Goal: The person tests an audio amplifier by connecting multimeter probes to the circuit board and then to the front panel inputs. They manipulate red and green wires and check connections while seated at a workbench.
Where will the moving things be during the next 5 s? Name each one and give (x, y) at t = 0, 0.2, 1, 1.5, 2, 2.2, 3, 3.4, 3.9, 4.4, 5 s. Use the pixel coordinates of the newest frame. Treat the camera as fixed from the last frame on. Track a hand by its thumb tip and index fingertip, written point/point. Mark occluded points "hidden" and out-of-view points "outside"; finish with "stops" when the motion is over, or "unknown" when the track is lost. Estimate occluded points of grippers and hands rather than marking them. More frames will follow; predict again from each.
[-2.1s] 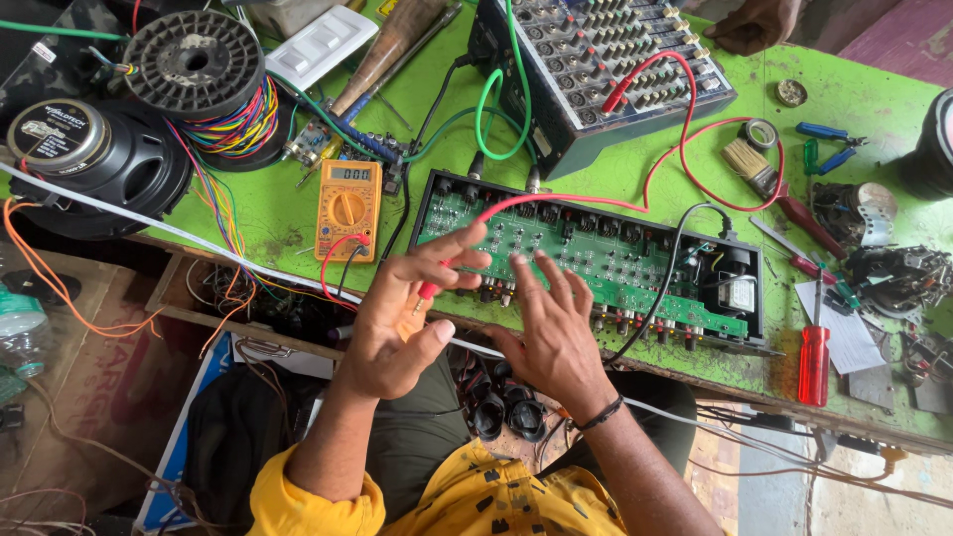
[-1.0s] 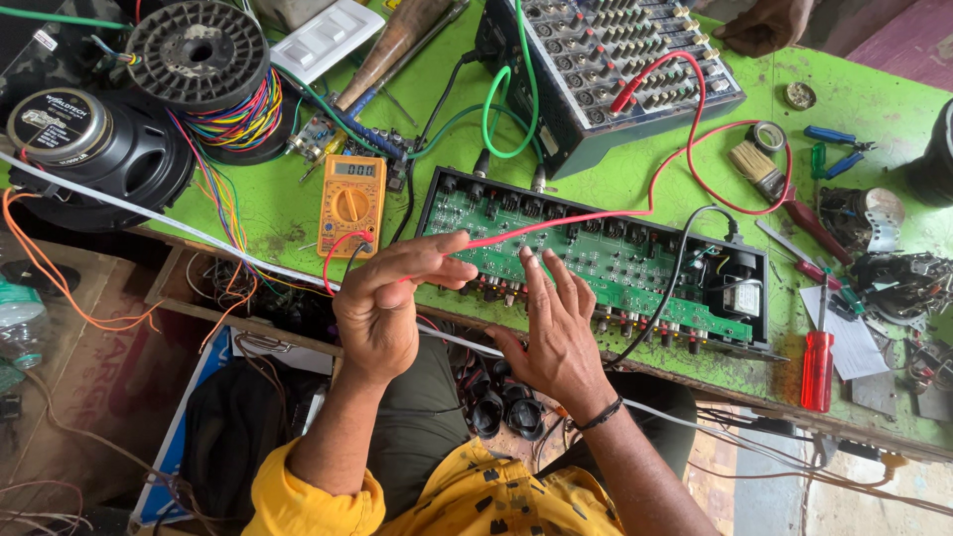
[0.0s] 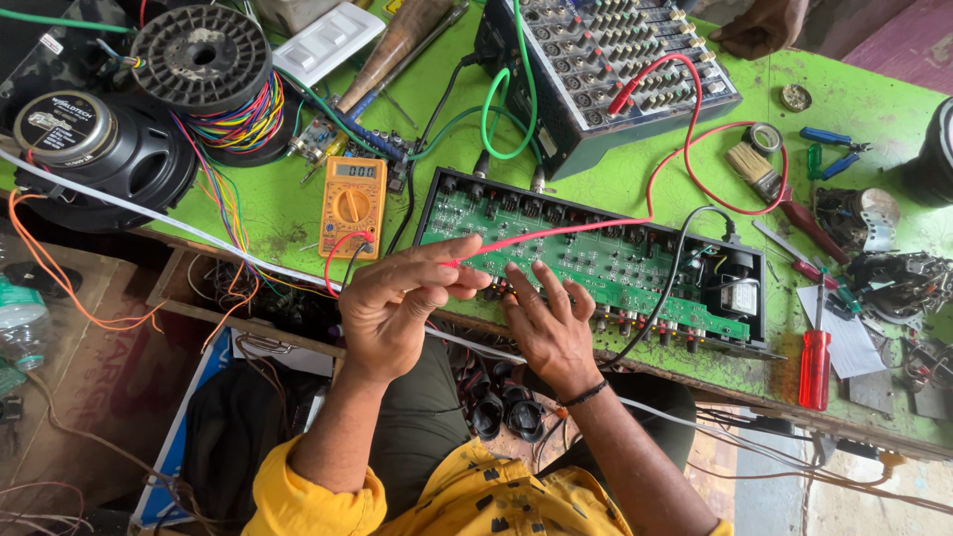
red audio cable with jack plugs: (649, 207) (646, 205) (640, 205) (640, 201) (634, 201) (635, 201) (636, 202) (620, 196) (623, 205) (631, 206) (611, 189)
left hand: (445, 289)/(459, 264) (421, 289)/(405, 220) (411, 278)/(406, 231) (416, 275)/(432, 253) (412, 274)/(423, 252) (404, 280)/(377, 214) (423, 277)/(435, 253) (398, 273)/(403, 238) (406, 283)/(441, 265) (418, 295)/(429, 245) (400, 277)/(412, 241)
right hand: (513, 312)/(509, 303) (500, 318)/(510, 297) (498, 308)/(484, 294) (486, 307)/(488, 292) (479, 321)/(512, 263) (477, 324)/(511, 262) (512, 316)/(499, 301) (513, 313)/(515, 309) (515, 315)/(523, 316) (500, 322)/(532, 272) (466, 324)/(498, 256)

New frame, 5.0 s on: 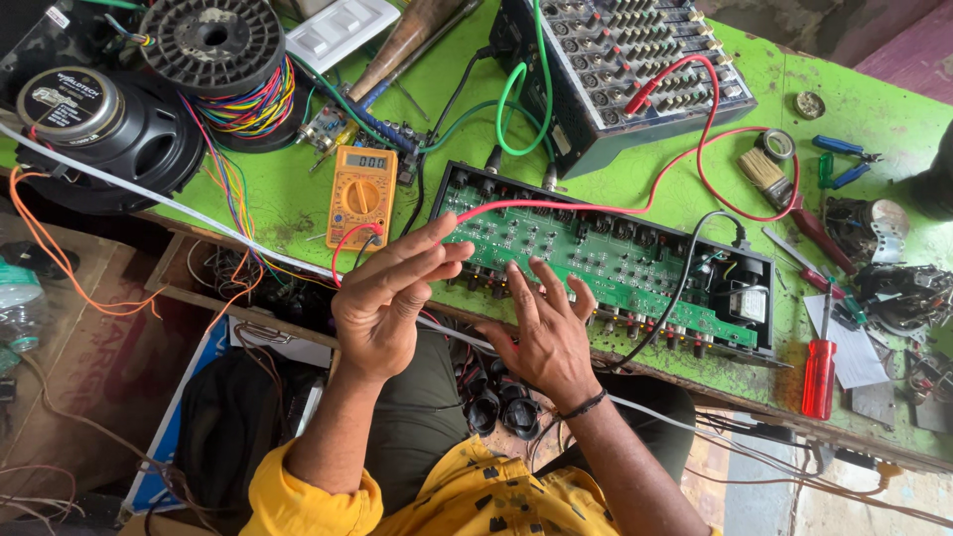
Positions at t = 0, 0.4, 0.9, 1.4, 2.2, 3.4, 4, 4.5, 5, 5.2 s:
red audio cable with jack plugs: (651, 201) (637, 198) (633, 200) (631, 197) (638, 199) (634, 194) (647, 206) (641, 200) stops
left hand: (427, 283)/(441, 247) (377, 310)/(396, 238) (397, 290)/(404, 248) (394, 306)/(406, 244) (410, 282)/(419, 253) (426, 273)/(441, 260) (435, 282)/(450, 265) (435, 273)/(450, 259) (431, 274)/(440, 246) (417, 310)/(435, 246)
right hand: (481, 328)/(517, 261) (458, 324)/(495, 249) (461, 320)/(495, 255) (475, 320)/(508, 257) (485, 319)/(517, 260) (511, 289)/(518, 280) (507, 303)/(518, 268) (500, 303)/(513, 268) (513, 291)/(518, 273) (512, 291)/(516, 279)

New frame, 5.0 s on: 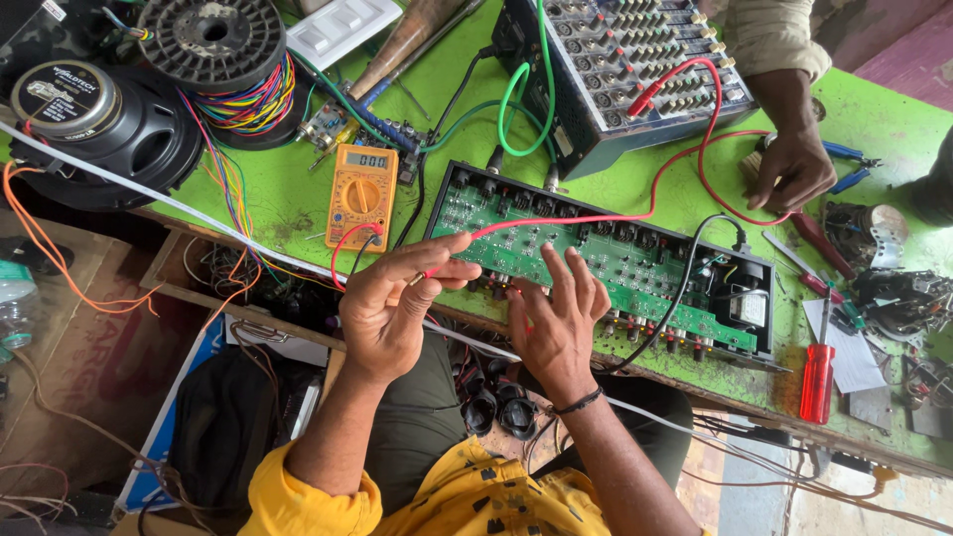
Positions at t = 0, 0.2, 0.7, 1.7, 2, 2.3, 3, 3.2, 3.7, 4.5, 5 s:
left hand: (434, 279)/(443, 251) (419, 317)/(439, 251) (453, 290)/(473, 279) (458, 315)/(440, 263) (457, 301)/(443, 268) (453, 295)/(442, 284) (456, 298)/(435, 286) (457, 297)/(437, 287) (448, 291)/(426, 275) (439, 290)/(434, 259) (401, 297)/(431, 253)
right hand: (515, 296)/(520, 277) (513, 296)/(518, 284) (516, 296)/(518, 284) (512, 301)/(520, 283) (512, 301)/(519, 281) (515, 300)/(523, 282) (516, 297)/(523, 281) (517, 297)/(522, 281) (503, 322)/(524, 277) (490, 329)/(520, 275) (486, 337)/(518, 279)

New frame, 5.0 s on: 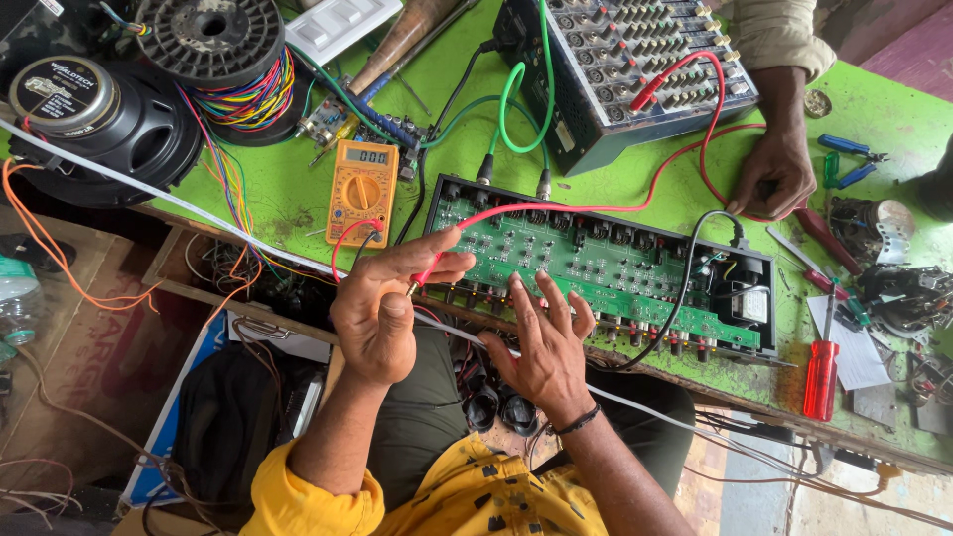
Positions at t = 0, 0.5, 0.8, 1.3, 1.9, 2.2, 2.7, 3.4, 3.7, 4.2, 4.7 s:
red audio cable with jack plugs: (651, 197) (650, 193) (649, 193) (647, 195) (639, 201) (639, 200) (641, 201) (641, 204) (642, 203) (639, 204) (647, 220)
left hand: (395, 301)/(425, 255) (398, 304)/(425, 254) (399, 293)/(426, 251) (412, 294)/(427, 256) (402, 313)/(420, 258) (401, 315)/(419, 259) (404, 308)/(422, 258) (409, 308)/(427, 259) (411, 306)/(428, 258) (405, 310)/(423, 259) (430, 308)/(431, 286)
right hand: (484, 336)/(516, 279) (486, 332)/(516, 277) (489, 329)/(517, 277) (484, 331)/(514, 277) (461, 337)/(490, 272) (474, 336)/(507, 275) (483, 333)/(515, 279) (484, 335)/(517, 279) (494, 335)/(540, 279) (473, 346)/(522, 277) (424, 435)/(429, 398)

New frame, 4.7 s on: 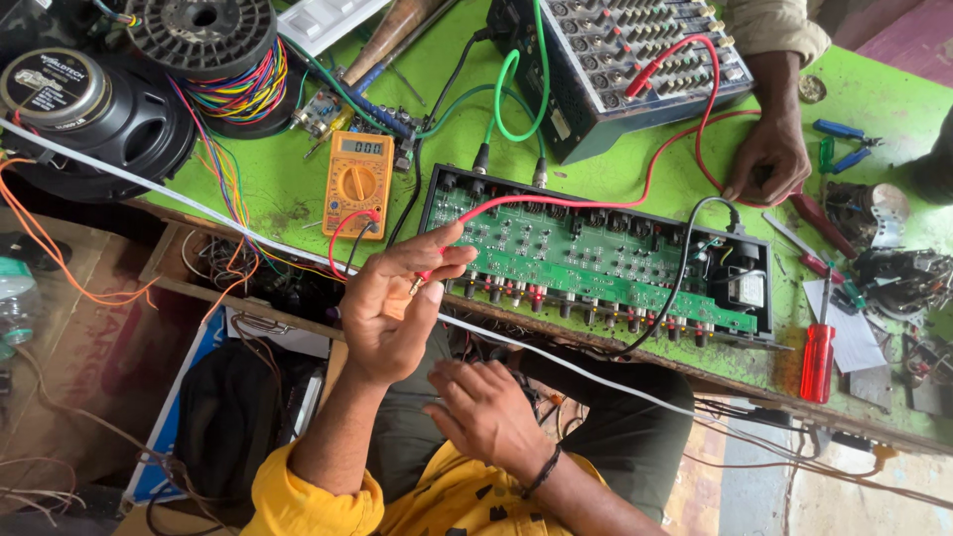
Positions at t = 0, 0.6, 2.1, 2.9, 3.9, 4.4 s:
red audio cable with jack plugs: (646, 189) (662, 243) (673, 238) (666, 223) (654, 202) (653, 201)
left hand: (434, 282)/(434, 260) (432, 342)/(449, 337) (436, 326)/(445, 311) (446, 345)/(477, 330) (507, 180)/(495, 184) (506, 179)/(490, 185)
right hand: (429, 414)/(433, 377) (467, 379)/(490, 352) (482, 370)/(502, 357) (482, 382)/(497, 338) (514, 323)/(531, 283) (524, 325)/(531, 285)

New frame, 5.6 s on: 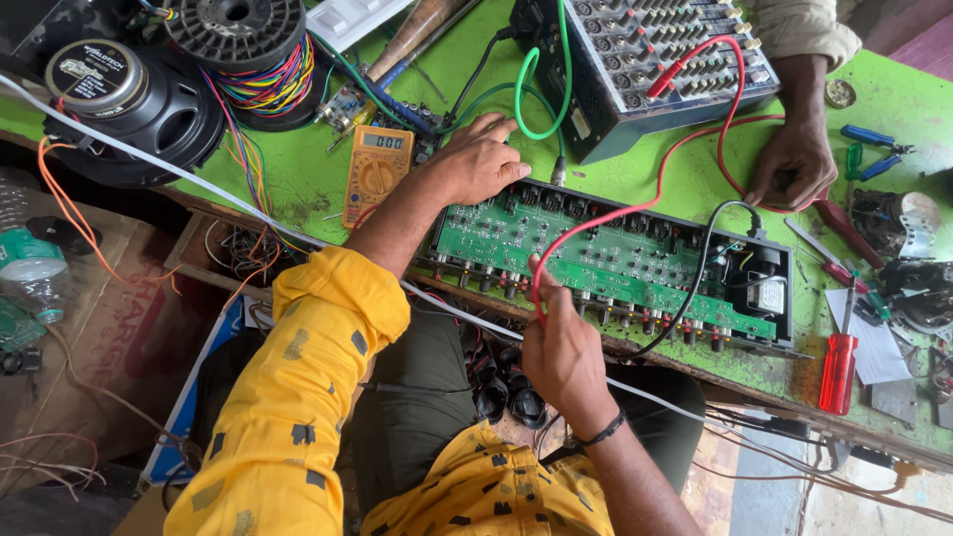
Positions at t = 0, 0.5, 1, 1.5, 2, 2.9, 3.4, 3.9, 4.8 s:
red audio cable with jack plugs: (658, 191) (659, 184) (664, 187) (668, 192) (678, 196) (707, 208) (712, 204) (716, 199) (736, 201)
right hand: (536, 315)/(539, 278) (527, 320)/(524, 264) (529, 320)/(529, 264) (540, 315)/(537, 266) (557, 330)/(564, 279) (683, 346)/(694, 323) (693, 352)/(696, 334) (711, 350)/(720, 320) (720, 357)/(722, 325)

